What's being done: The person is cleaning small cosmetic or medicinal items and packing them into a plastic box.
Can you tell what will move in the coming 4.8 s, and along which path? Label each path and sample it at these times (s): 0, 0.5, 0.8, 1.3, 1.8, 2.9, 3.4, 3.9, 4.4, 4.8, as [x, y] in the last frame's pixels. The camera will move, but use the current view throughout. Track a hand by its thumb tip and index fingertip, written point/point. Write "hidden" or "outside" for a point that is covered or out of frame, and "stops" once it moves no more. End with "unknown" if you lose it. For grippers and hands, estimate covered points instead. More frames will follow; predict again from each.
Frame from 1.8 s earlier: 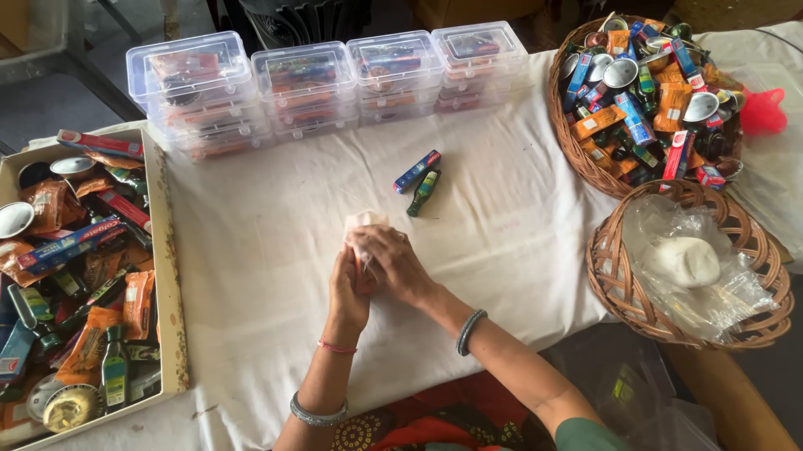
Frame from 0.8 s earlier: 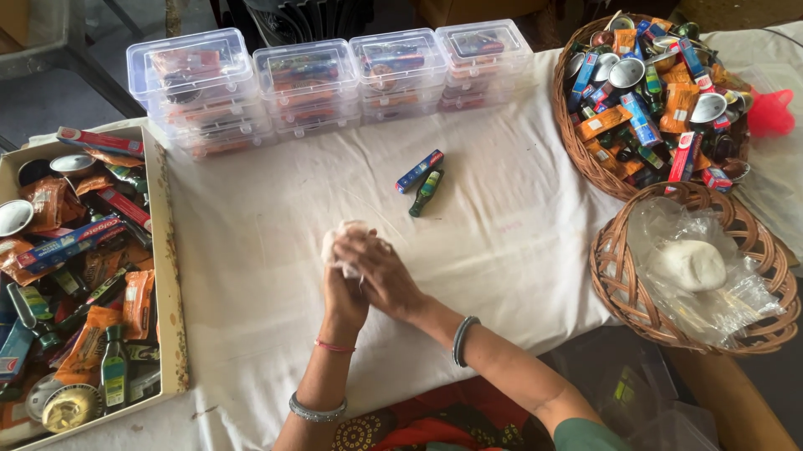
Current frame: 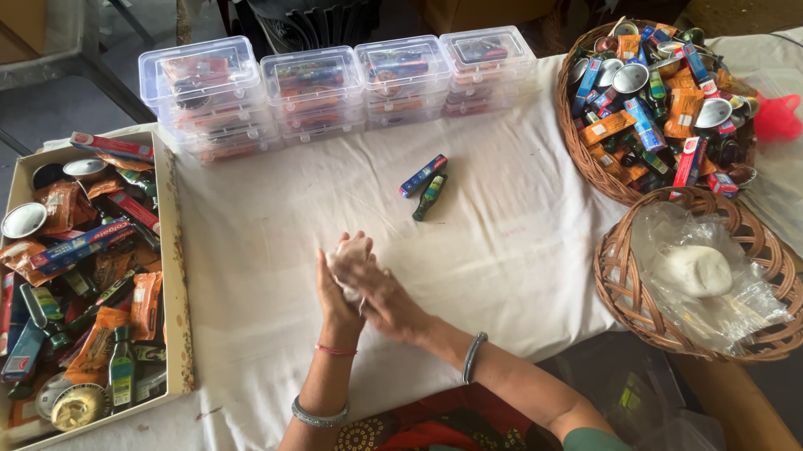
small orange soap packet: [365, 268] [371, 276] [367, 264] [357, 262] [348, 259] [359, 266] [349, 248] [344, 240] [368, 253] [362, 251]
white wiping cloth: [350, 262] [364, 241] [372, 237] [352, 264] [337, 267] [359, 225] [380, 227] [334, 255] [389, 233] [371, 233]
left hand: [317, 252]/[348, 233] [365, 254]/[379, 248] [353, 259]/[370, 243] [326, 251]/[332, 236] [325, 250]/[347, 231] [349, 249]/[366, 234] [336, 250]/[344, 235] [317, 250]/[336, 234] [358, 252]/[365, 233] [339, 248]/[357, 230]
right hand: [363, 298]/[335, 267] [368, 252]/[363, 232] [376, 247]/[374, 226] [362, 290]/[350, 260] [355, 293]/[326, 271] [366, 257]/[357, 232] [379, 250]/[373, 226] [357, 281]/[339, 269] [390, 237]/[384, 231] [373, 260]/[367, 237]

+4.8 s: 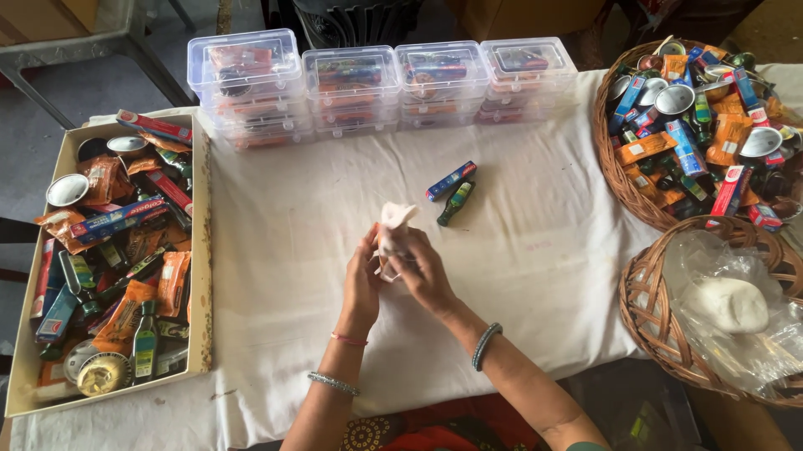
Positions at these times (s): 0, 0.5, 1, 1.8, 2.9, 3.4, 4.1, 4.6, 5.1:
small orange soap packet: [383, 246] [364, 245] [366, 244] [379, 259] [356, 254] [366, 253] [379, 254] [380, 258] [367, 255]
white wiping cloth: [394, 228] [372, 230] [359, 244] [382, 224] [377, 282] [389, 242] [418, 277] [412, 288] [407, 308]
left hand: [361, 240]/[379, 224] [347, 239]/[369, 225] [342, 239]/[378, 228] [360, 243]/[387, 232] [324, 241]/[344, 218] [352, 243]/[360, 223] [371, 245]/[380, 233] [372, 247]/[379, 235] [358, 244]/[363, 226]
right hand: [393, 255]/[390, 232] [383, 271]/[377, 238] [379, 277]/[367, 254] [389, 258]/[385, 233] [379, 296]/[379, 287] [400, 258]/[391, 233] [411, 250]/[394, 244] [404, 259]/[392, 254] [390, 287]/[376, 280]

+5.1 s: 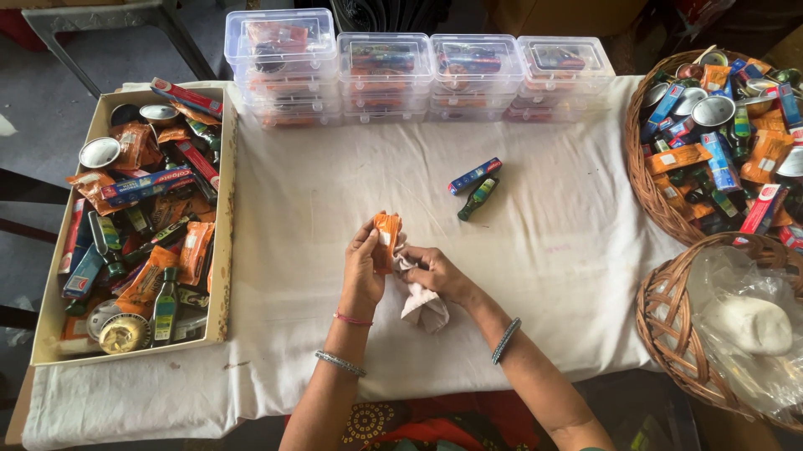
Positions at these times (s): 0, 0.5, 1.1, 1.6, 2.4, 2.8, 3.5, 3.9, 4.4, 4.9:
small orange soap packet: [385, 242] [394, 229] [384, 234] [396, 267] [419, 240] [404, 246] [416, 232] [407, 245] [434, 218] [462, 158]
white wiping cloth: [422, 298] [392, 243] [377, 249] [403, 235] [393, 252] [416, 216] [437, 251] [502, 252] [539, 253] [536, 249]
left hand: [377, 230]/[383, 213] [363, 221]/[388, 212] [348, 227]/[374, 214] [384, 245]/[396, 257] [367, 229]/[397, 219] [380, 230]/[403, 219] [394, 232]/[399, 210] [385, 228]/[392, 219] [410, 214]/[413, 209] [448, 156]/[441, 152]
right hand: [407, 276]/[393, 268] [406, 267]/[395, 253] [388, 277]/[376, 250] [413, 260]/[403, 231] [410, 275]/[392, 249] [412, 248]/[417, 220] [438, 226]/[437, 228] [498, 226]/[508, 230] [547, 228]/[555, 225] [542, 226]/[549, 225]

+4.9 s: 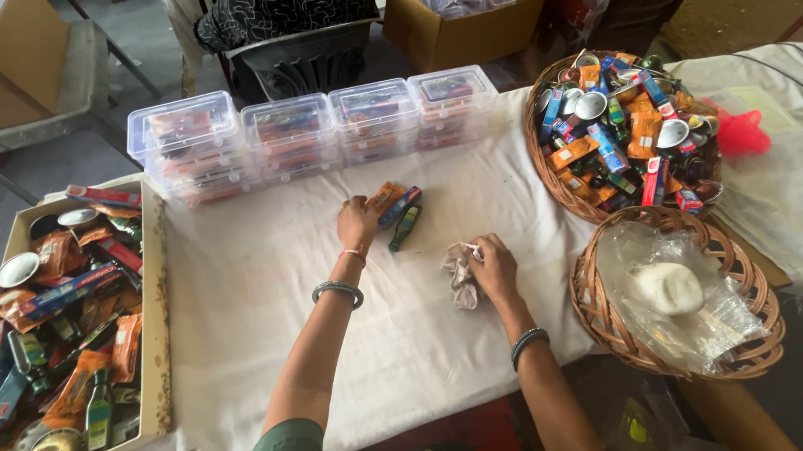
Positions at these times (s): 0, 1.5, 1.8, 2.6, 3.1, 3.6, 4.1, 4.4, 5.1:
small orange soap packet: [384, 199] [405, 219] stops
white wiping cloth: [462, 273] [507, 219] [503, 231] stops
small clear plastic pouch: hidden hidden hidden hidden [644, 243] [655, 187] [364, 283] [327, 293] [325, 279]
left hand: [370, 201]/[364, 198] [361, 293]/[360, 274] [364, 294]/[364, 275] [361, 296]/[364, 279] [359, 293]/[361, 279] [360, 293]/[361, 276] [313, 304]/[316, 258] [283, 274]/[293, 257] [268, 260]/[286, 277]
right hand: [465, 250]/[471, 247] [487, 245]/[497, 217] [486, 275]/[506, 243] [704, 246]/[710, 237] [638, 226]/[640, 217] [706, 173]/[708, 175] [375, 249]/[378, 252] [336, 264]/[341, 265] [355, 227]/[357, 237]

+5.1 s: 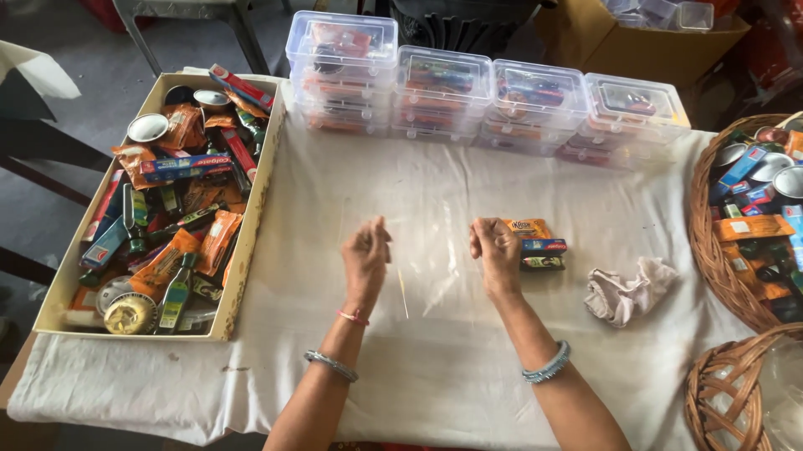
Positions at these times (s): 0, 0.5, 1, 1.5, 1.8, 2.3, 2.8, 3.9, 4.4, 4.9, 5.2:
small clear plastic pouch: [428, 261] [388, 230] [393, 240] [403, 244] [415, 255] [416, 242] [418, 257] [406, 245] [393, 253] [400, 256] [401, 256]
left hand: [382, 220]/[390, 243] [335, 207]/[353, 229] [345, 212]/[363, 232] [364, 216]/[378, 235] [371, 220]/[385, 238] [370, 218]/[384, 237] [406, 235]/[376, 206] [356, 223]/[356, 215] [355, 223]/[355, 219] [360, 224]/[360, 215] [361, 225]/[361, 216]
right hand: [477, 220]/[472, 231] [438, 263]/[438, 240] [421, 266]/[433, 233] [422, 261]/[442, 226] [449, 251]/[445, 229] [456, 240]/[453, 235] [436, 267]/[424, 254] [444, 255]/[450, 249] [425, 267]/[440, 246] [433, 257]/[443, 243] [436, 258]/[448, 242]

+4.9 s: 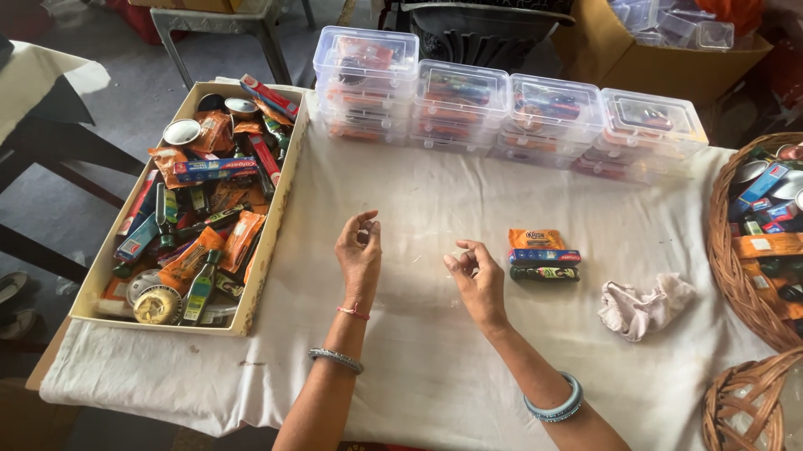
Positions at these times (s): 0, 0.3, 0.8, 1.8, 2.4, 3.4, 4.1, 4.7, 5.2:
small green oil bottle: [545, 273] [545, 273] [545, 273] [545, 273] [545, 273] [534, 276] [503, 247] [458, 258] [445, 246]
left hand: [377, 224]/[377, 215] [378, 225]/[377, 216] [375, 226]/[375, 216] [379, 227]/[379, 218] [459, 286]/[447, 231] [444, 267]/[446, 237] [444, 262]/[446, 234] [447, 264]/[456, 240] [456, 271]/[466, 244]
right hand: [447, 258]/[457, 246] [449, 259]/[461, 244] [448, 262]/[456, 253] [457, 264]/[458, 267] [462, 257]/[462, 258] [533, 277]/[533, 262] [516, 243]/[532, 236] [473, 259]/[481, 260] [466, 266]/[478, 259]

